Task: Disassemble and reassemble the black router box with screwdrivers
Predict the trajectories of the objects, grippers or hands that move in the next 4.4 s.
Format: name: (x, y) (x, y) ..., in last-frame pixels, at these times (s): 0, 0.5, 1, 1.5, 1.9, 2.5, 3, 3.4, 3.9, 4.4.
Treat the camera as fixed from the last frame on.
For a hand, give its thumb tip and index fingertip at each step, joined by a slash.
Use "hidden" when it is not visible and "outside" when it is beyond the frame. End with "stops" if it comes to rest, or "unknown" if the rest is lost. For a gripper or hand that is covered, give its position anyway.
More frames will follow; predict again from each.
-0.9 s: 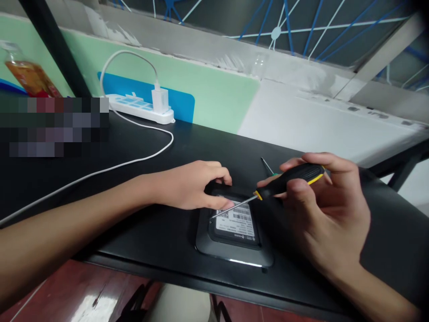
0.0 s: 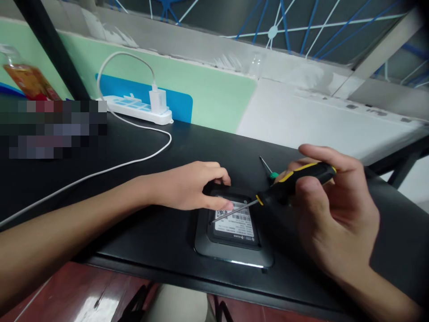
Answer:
black and yellow screwdriver: (285, 185) (276, 179) (279, 180) (282, 173) (322, 160) (309, 160) (302, 160) (302, 159) (295, 155) (303, 162)
black router box: (233, 227) (232, 225) (233, 226) (232, 224) (232, 224) (232, 224) (233, 223) (231, 223) (227, 206) (226, 189)
left hand: (229, 206)/(228, 190) (230, 205)/(228, 189) (229, 205)/(229, 190) (228, 205)/(228, 188) (228, 206)/(227, 189) (229, 204)/(228, 188) (232, 228)/(239, 194) (215, 264)/(246, 212) (215, 240)/(240, 197) (221, 214)/(225, 165)
right hand: (293, 179)/(304, 144) (277, 184)/(299, 132) (281, 186)/(310, 130) (282, 175)/(304, 134) (319, 155)/(363, 118) (310, 149)/(330, 127) (324, 143)/(327, 129) (331, 138)/(327, 127) (317, 139)/(324, 131) (328, 139)/(328, 131)

